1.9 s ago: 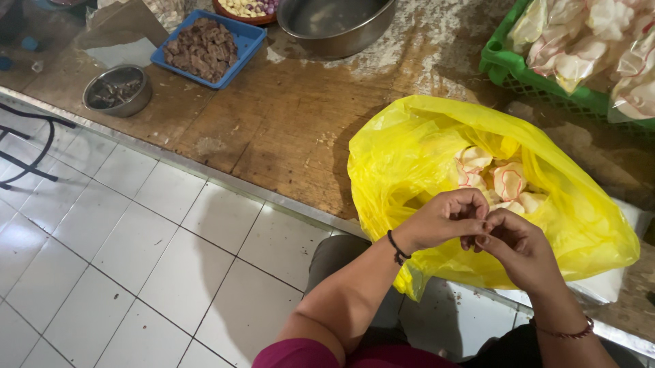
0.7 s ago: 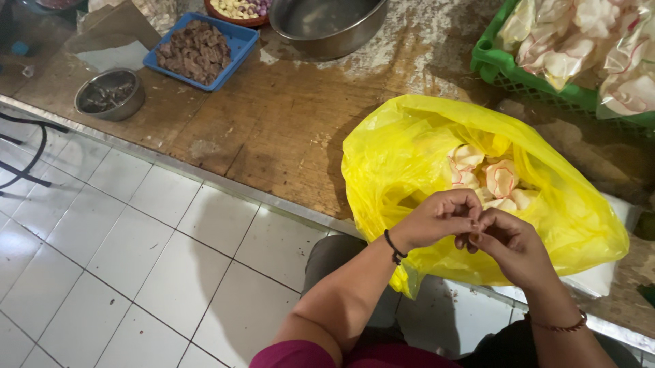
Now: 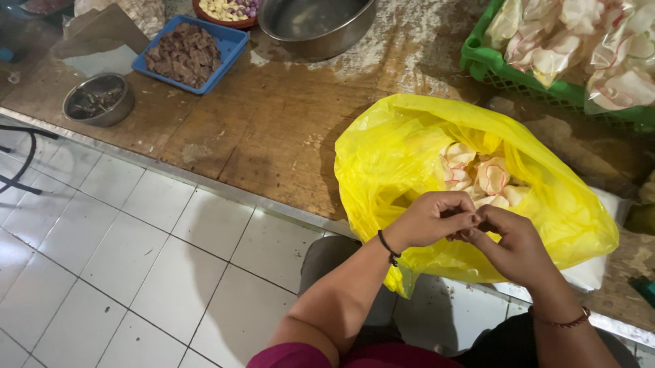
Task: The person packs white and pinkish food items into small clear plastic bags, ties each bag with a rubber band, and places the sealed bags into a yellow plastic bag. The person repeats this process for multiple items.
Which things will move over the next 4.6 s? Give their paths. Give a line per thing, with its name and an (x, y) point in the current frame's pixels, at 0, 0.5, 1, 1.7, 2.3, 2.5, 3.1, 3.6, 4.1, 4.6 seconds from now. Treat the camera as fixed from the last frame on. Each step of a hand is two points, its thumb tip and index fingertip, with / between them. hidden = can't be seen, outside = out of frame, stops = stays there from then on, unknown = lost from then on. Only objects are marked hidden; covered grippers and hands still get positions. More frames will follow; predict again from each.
small clear plastic bag: (457, 181) (467, 182) (466, 188) (464, 191) (463, 191) (462, 191) (463, 191) (463, 190) (452, 206) (443, 273)
left hand: (473, 218)/(471, 223) (468, 215)/(466, 219) (476, 224)/(475, 216) (469, 224)/(473, 223) (473, 226)/(470, 226) (471, 227)/(470, 226) (471, 230)/(472, 231) (471, 234)/(466, 233) (477, 252)/(470, 248) (425, 347)/(426, 285)
right hand: (468, 232)/(467, 228) (487, 219)/(481, 228) (476, 229)/(480, 230) (474, 236)/(483, 237) (467, 240)/(474, 234) (470, 243)/(472, 239) (477, 244)/(476, 245) (478, 238)/(478, 238) (485, 259)/(479, 244) outside/(493, 302)

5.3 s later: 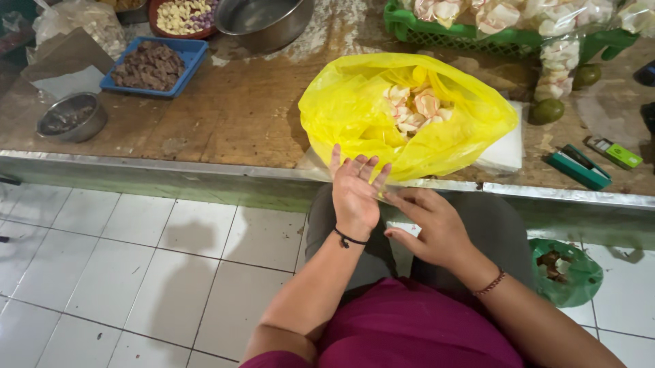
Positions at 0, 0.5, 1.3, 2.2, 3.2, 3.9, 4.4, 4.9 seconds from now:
small clear plastic bag: (348, 176) (360, 176) (360, 152) (321, 93) (298, 71) (319, 69) (349, 83) (361, 75)
white cracker with pink rim: hidden hidden hidden hidden hidden (375, 104) (371, 90) (362, 73)
left hand: (348, 164)/(337, 146) (356, 164)/(340, 143) (362, 149)/(351, 127) (322, 79)/(318, 73) (292, 60)/(292, 51) (307, 56)/(308, 39) (344, 63)/(346, 44) (357, 71)/(354, 60)
right hand: (389, 236)/(388, 196) (400, 238)/(385, 200) (376, 221)/(367, 163) (407, 96)/(405, 91) (410, 75)/(405, 61) (392, 100)/(388, 100) (391, 99)/(394, 101) (392, 109)/(383, 86)

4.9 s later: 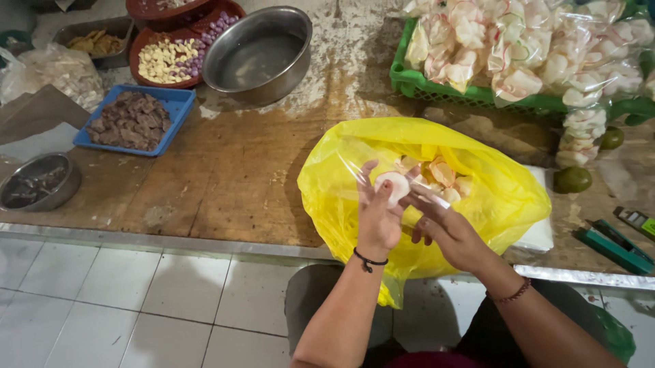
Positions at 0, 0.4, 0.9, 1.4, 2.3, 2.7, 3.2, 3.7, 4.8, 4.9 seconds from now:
small clear plastic bag: (389, 184) (398, 190) (431, 195) (456, 216) (462, 217) (469, 236) (388, 196) (353, 174) (393, 200) (391, 201)
white cracker with pink rim: (392, 186) (389, 186) (427, 196) (435, 222) (449, 227) (440, 244) (374, 213) (338, 195) (367, 215) (367, 217)
left hand: (387, 187)/(379, 166) (410, 196)/(411, 183) (405, 198)/(416, 183) (424, 213)/(434, 206) (427, 214)/(438, 209) (442, 221)/(447, 220) (369, 188)/(371, 184) (327, 172)/(330, 167) (361, 191)/(370, 187) (362, 194)/(371, 189)
right hand: (426, 223)/(414, 194) (427, 226)/(410, 198) (488, 220)/(457, 199) (473, 244)/(451, 221) (492, 225)/(468, 217) (494, 254)/(458, 242) (488, 199)/(477, 182) (420, 169)/(411, 167) (497, 195)/(482, 179) (496, 195)/(483, 177)

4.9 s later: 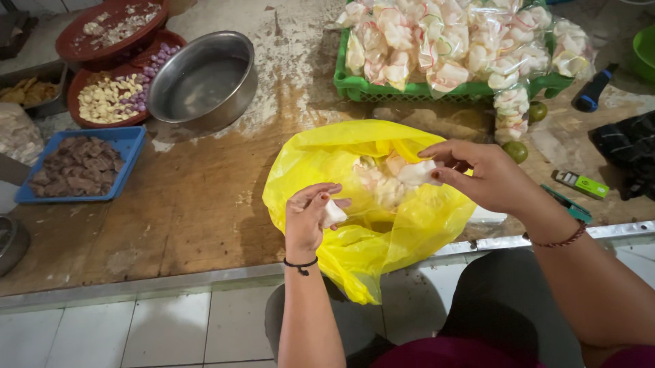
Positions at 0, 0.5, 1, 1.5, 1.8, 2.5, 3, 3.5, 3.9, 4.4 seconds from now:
small clear plastic bag: (353, 194) (372, 199) (398, 219) (407, 217) (411, 218) (419, 233) (426, 227) (419, 281) (441, 336) (427, 322)
white cracker with pink rim: (334, 214) (349, 218) (373, 230) (375, 225) (380, 224) (383, 233) (388, 224) (378, 299) outside (385, 346)
white cracker with pink rim: (420, 173) (399, 189) (402, 218) (404, 209) (404, 210) (414, 228) (422, 218) (411, 267) (433, 321) (416, 306)
left hand: (325, 193)/(333, 187) (346, 199)/(353, 186) (374, 215)/(383, 195) (386, 215)/(381, 182) (392, 216)/(376, 183) (396, 239)/(393, 194) (404, 226)/(390, 180) (403, 301)/(377, 251) outside/(405, 318) (409, 352)/(403, 321)
right hand: (440, 172)/(427, 158) (425, 193)/(418, 190) (450, 228)/(424, 220) (451, 242)/(427, 216) (445, 247)/(424, 211) (450, 264)/(425, 235) (458, 254)/(441, 232) (453, 293)/(430, 273) (476, 348)/(445, 314) (466, 337)/(431, 300)

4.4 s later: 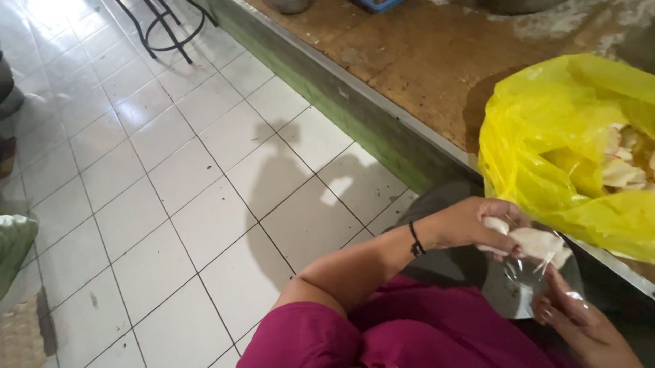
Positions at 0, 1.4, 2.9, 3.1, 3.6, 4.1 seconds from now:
small clear plastic bag: (534, 264) (543, 258) (552, 263) (538, 258) (562, 279) (575, 281)
white cracker with pink rim: (494, 231) (504, 225) (513, 227) hidden hidden hidden
white cracker with pink rim: (539, 245) (541, 239) (542, 240) (525, 238) (550, 262) (561, 259)
left hand: (515, 247)/(528, 232) (523, 245)/(533, 227) (524, 251)/(543, 233) (503, 250)/(519, 233) (533, 255)/(545, 252) (558, 267)/(572, 249)
right hand: (544, 315)/(544, 268) (545, 297)/(539, 266) (559, 300)/(552, 267) (556, 307)/(556, 269) (580, 329)/(571, 287) (570, 320)/(573, 287)

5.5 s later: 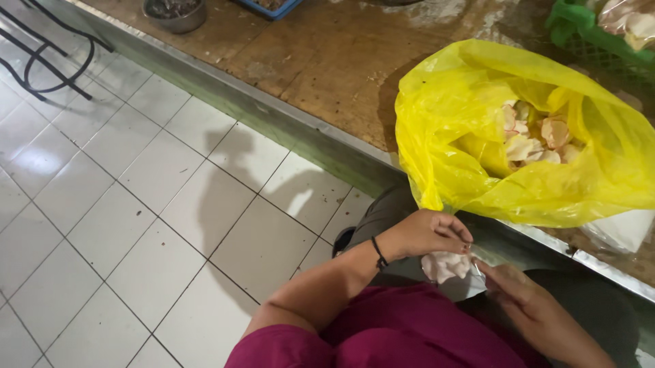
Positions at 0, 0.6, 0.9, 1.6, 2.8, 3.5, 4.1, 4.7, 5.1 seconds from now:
small clear plastic bag: (463, 271) (466, 270) (463, 272) (494, 238) (452, 239) (476, 232) (431, 216) (384, 131) (396, 100)
white cracker with pink rim: (447, 265) (449, 263) (447, 264) (476, 225) (435, 228) (461, 222) (440, 200) (381, 107) (395, 78)
left hand: (462, 249)/(469, 242) (470, 252)/(473, 251) (473, 252)/(476, 252) (453, 215)/(462, 201) (427, 241)/(434, 219) (425, 216)/(431, 193) (429, 207)/(428, 181) (380, 107)/(364, 91) (395, 78)/(376, 61)
right hand: (495, 299)/(473, 257) (493, 297)/(467, 258) (488, 294)/(464, 261) (530, 272)/(520, 234) (488, 282)/(461, 244) (504, 278)/(470, 237) (449, 267)/(442, 246) (453, 186)/(425, 153) (515, 106)/(516, 105)

